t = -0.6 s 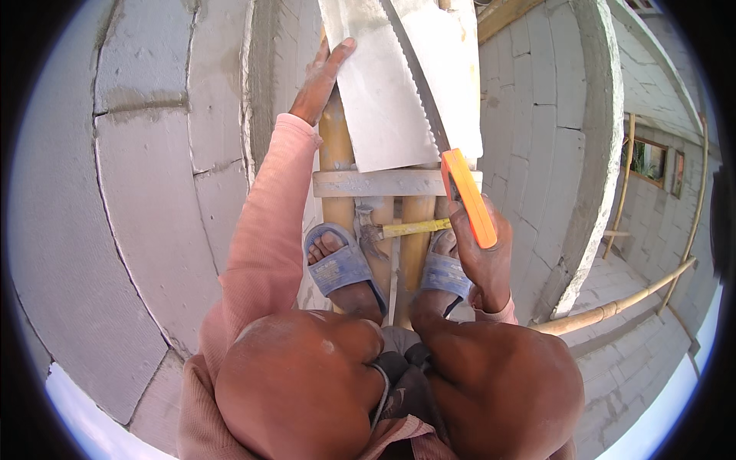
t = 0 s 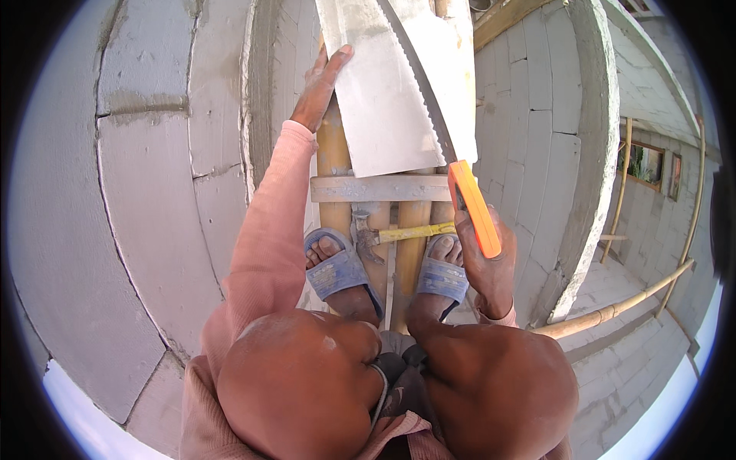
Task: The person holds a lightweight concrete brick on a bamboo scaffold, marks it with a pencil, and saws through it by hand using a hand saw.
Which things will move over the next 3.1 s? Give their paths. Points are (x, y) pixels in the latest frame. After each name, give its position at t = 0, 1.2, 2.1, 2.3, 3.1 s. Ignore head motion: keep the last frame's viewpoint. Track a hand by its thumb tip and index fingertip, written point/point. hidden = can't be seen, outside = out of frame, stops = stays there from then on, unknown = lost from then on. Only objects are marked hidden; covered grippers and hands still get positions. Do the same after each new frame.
hand saw with orange handle: (446, 147) (440, 196) (434, 135) (438, 151) (389, 32)
left hand: (345, 55)/(326, 47) (335, 49)/(334, 48) (339, 49)/(341, 48) (344, 51)/(329, 43) (350, 51)/(336, 43)
right hand: (454, 211)/(458, 213) (452, 268)/(456, 266) (443, 204)/(447, 210) (449, 218)/(453, 216) (407, 76)/(417, 88)

